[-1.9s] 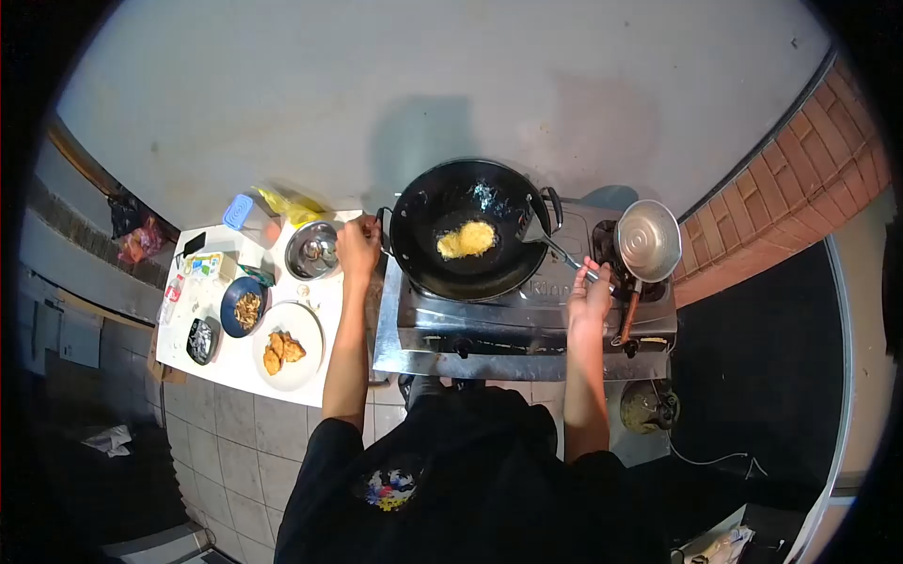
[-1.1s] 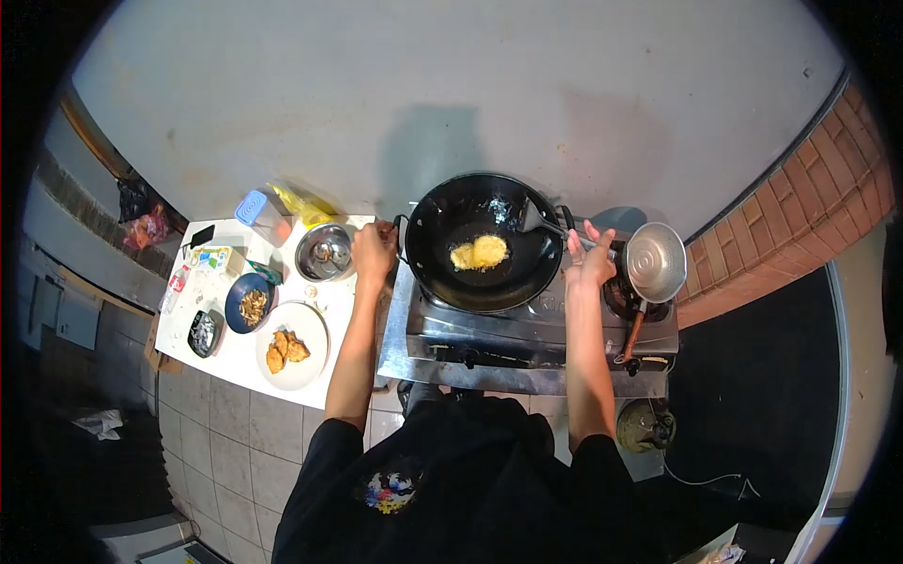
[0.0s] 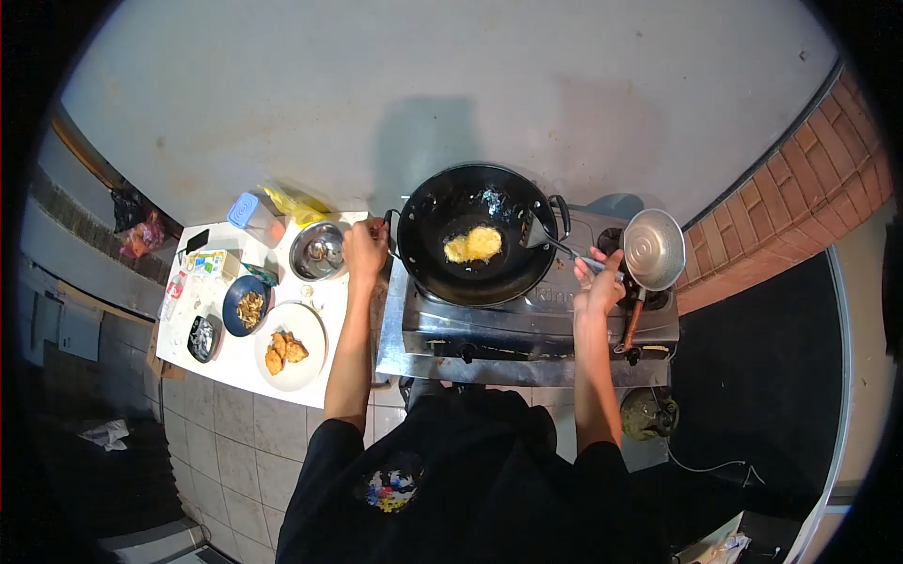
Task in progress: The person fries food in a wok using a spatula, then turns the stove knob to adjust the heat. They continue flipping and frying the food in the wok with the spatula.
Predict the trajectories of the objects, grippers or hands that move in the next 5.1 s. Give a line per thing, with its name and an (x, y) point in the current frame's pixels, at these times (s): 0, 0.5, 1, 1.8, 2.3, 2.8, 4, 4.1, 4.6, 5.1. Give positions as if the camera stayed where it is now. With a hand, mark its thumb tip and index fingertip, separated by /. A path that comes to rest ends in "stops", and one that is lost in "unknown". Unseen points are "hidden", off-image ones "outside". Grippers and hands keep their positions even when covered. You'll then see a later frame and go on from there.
slotted spatula with grey handle: (556, 244) (557, 244) (540, 244) (541, 238) (538, 234) (539, 234) (516, 250) (515, 250) (534, 240) (543, 237)
right hand: (621, 249)/(594, 256) (620, 248)/(591, 253) (582, 234)/(557, 244) (582, 231)/(559, 241) (578, 236)/(558, 248) (575, 236)/(557, 248) (555, 236)/(535, 250) (554, 234)/(535, 248) (572, 231)/(553, 245) (576, 232)/(559, 243)

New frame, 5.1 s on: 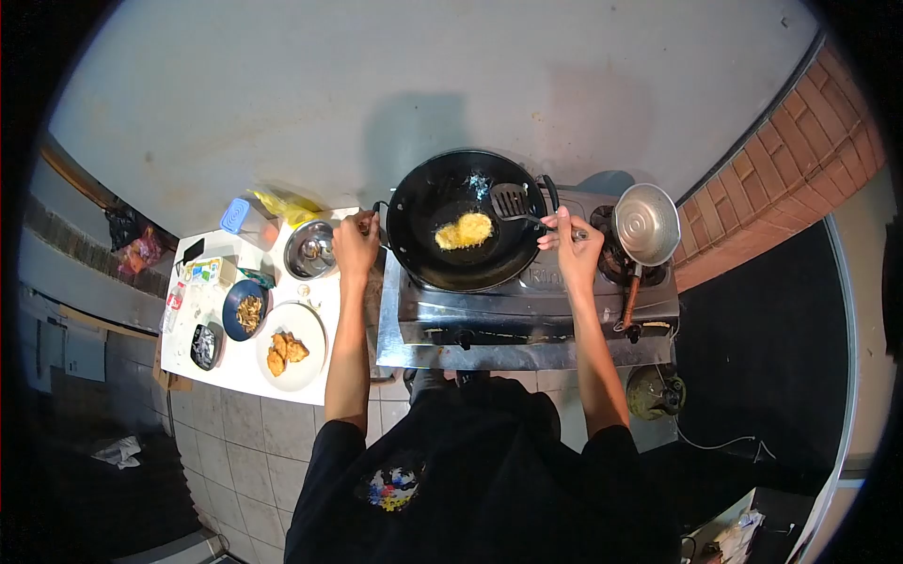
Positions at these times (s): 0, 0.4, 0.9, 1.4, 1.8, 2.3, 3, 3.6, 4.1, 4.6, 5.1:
slotted spatula with grey handle: (531, 217) (526, 221) (533, 216) (528, 217) (502, 209) (320, 224) (302, 251) (301, 242) (322, 244) stops
metal spoon: (317, 254) (317, 254) (317, 254) (317, 254) (317, 254) (317, 254) (317, 254) (316, 262) (321, 266) (313, 275) (299, 277)
left hand: (375, 215)/(370, 213) (375, 214)/(367, 214) (375, 215)/(365, 215) (374, 215)/(366, 215) (343, 230)/(338, 231) (326, 287)/(336, 291) (333, 265)/(341, 263) (333, 274)/(337, 270) (333, 278)/(336, 275) (320, 293)/(324, 292) (299, 294)/(305, 292)
right hand: (563, 210)/(548, 222) (556, 214)/(542, 228) (567, 211)/(552, 223) (551, 218)/(541, 229) (532, 217)/(521, 223) (347, 224)/(341, 235) (311, 262)/(303, 256) (316, 250)/(308, 243) (350, 241)/(342, 238) (349, 237)/(342, 239) (351, 231)/(342, 236)

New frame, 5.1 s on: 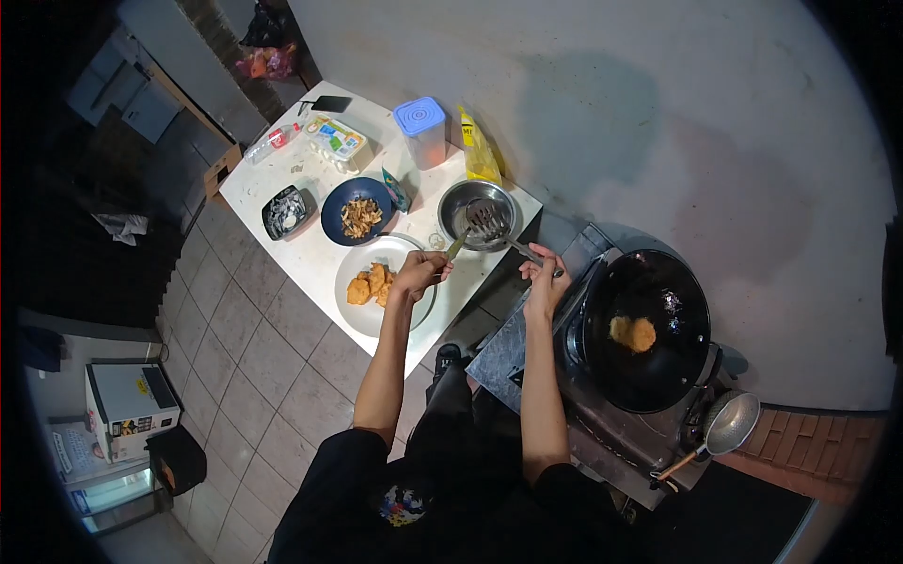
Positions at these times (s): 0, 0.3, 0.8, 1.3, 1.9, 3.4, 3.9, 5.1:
slotted spatula with grey handle: (509, 241) (513, 245) (509, 250) (510, 245) (628, 257) (672, 374) stops
metal spoon: (457, 244) (457, 244) (450, 239) (456, 239) (469, 225) (489, 238) stops
left hand: (445, 260)/(452, 262) (439, 259)/(445, 261) (432, 257)/(436, 257) (441, 259)/(447, 261) (461, 240)/(467, 244) (592, 278)/(583, 268) stops
right hand: (550, 252)/(535, 247) (555, 260)/(540, 254) (544, 270)/(529, 265) (541, 275)/(529, 266) (676, 338)/(661, 310) (696, 372)/(682, 375) (690, 381)/(682, 381) (695, 372)/(688, 378)

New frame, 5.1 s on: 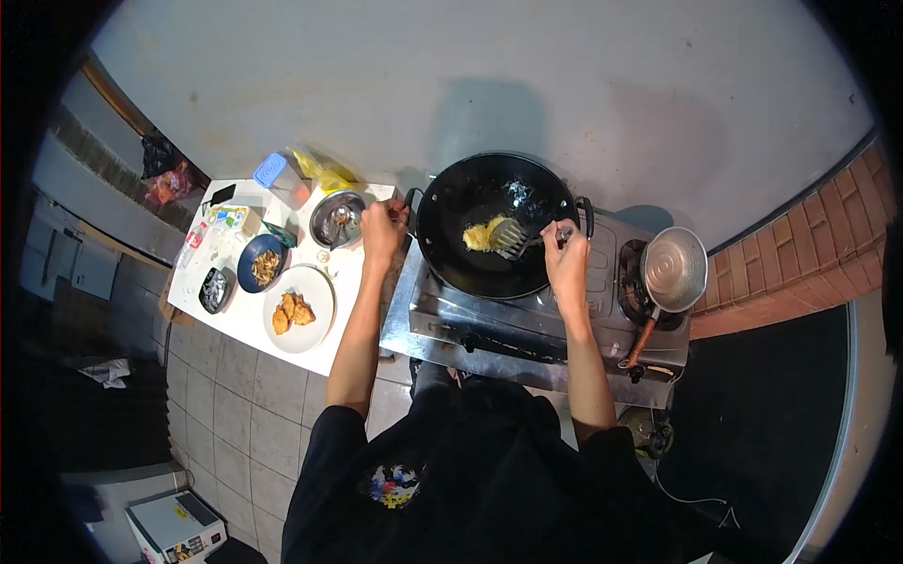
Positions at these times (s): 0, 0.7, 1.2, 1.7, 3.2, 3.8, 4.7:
slotted spatula with grey handle: (531, 241) (530, 239) (524, 242) (514, 238) (530, 244) (511, 239) (524, 230)
right hand: (550, 225)/(552, 237) (555, 219)/(555, 228) (535, 244)/(538, 241) (523, 234)/(526, 234) (552, 234)/(553, 243) (527, 227)/(533, 240) (538, 231)/(540, 234)

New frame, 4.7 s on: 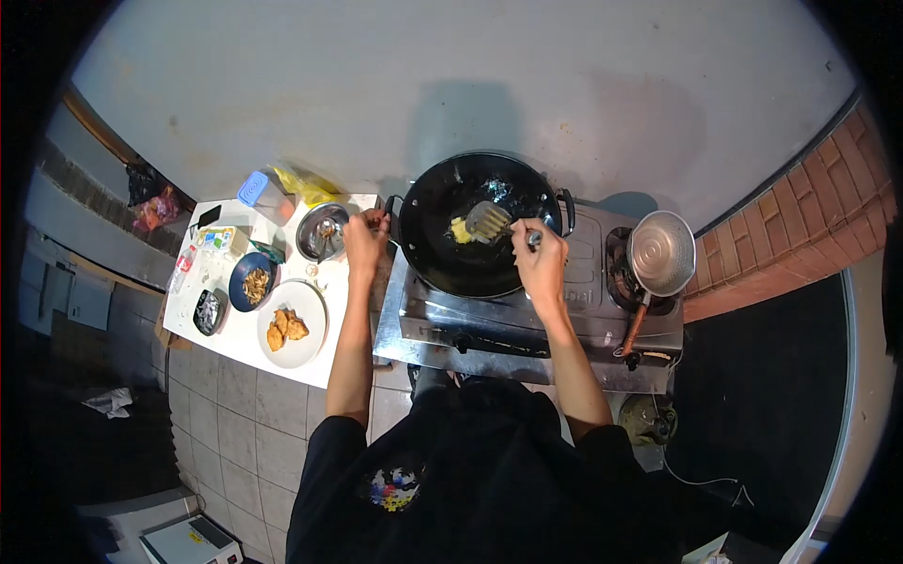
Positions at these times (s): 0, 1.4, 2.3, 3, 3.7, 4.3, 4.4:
slotted spatula with grey handle: (504, 227) (515, 243) (509, 233) (504, 222) (490, 202) (509, 227) (507, 226)
larger round battered fritter: (488, 221) (487, 231) (477, 220) (465, 216) (461, 218) (469, 225) (469, 225)
smaller battered fritter: (461, 230) (461, 230) (461, 230) (460, 237) (465, 249) stops
right hand: (518, 226)/(520, 229) (508, 219)/(525, 216) (514, 217)/(527, 226) (510, 203)/(519, 213) (496, 190)/(503, 197) (524, 204)/(530, 213) (521, 204)/(527, 213)

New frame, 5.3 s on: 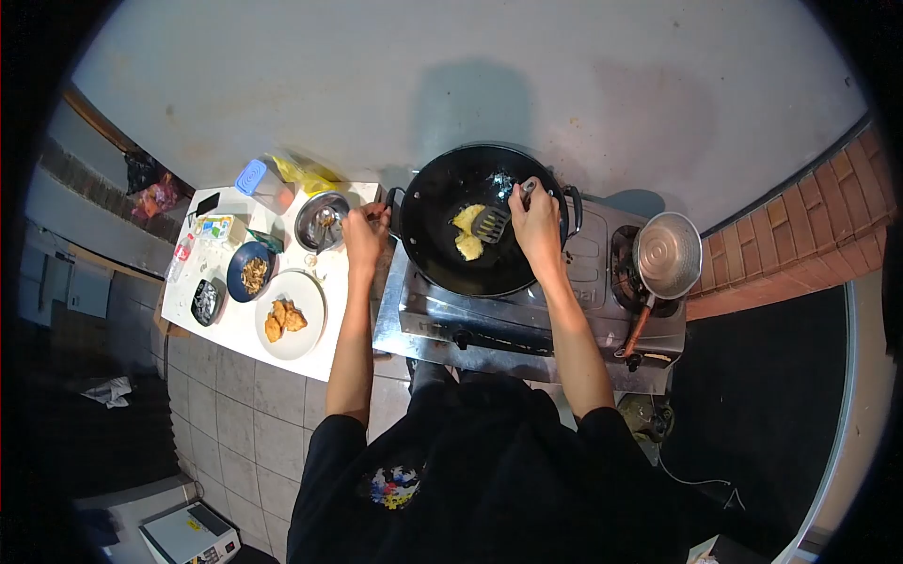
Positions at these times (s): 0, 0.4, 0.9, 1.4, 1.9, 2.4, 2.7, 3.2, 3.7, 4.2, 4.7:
slotted spatula with grey handle: (504, 213) (504, 211) (513, 212) (523, 238) (521, 230) (543, 234) (528, 230) (501, 208) (525, 233) (512, 238) (507, 247)
right hand: (515, 189)/(521, 193) (517, 186)/(525, 195) (536, 218)/(533, 215) (555, 246)/(549, 247) (578, 245)/(570, 242) (566, 237)/(562, 240) (545, 240)/(544, 239) (574, 236)/(565, 235) (549, 235)/(545, 237) (525, 237)/(529, 249) (521, 244)/(522, 261)

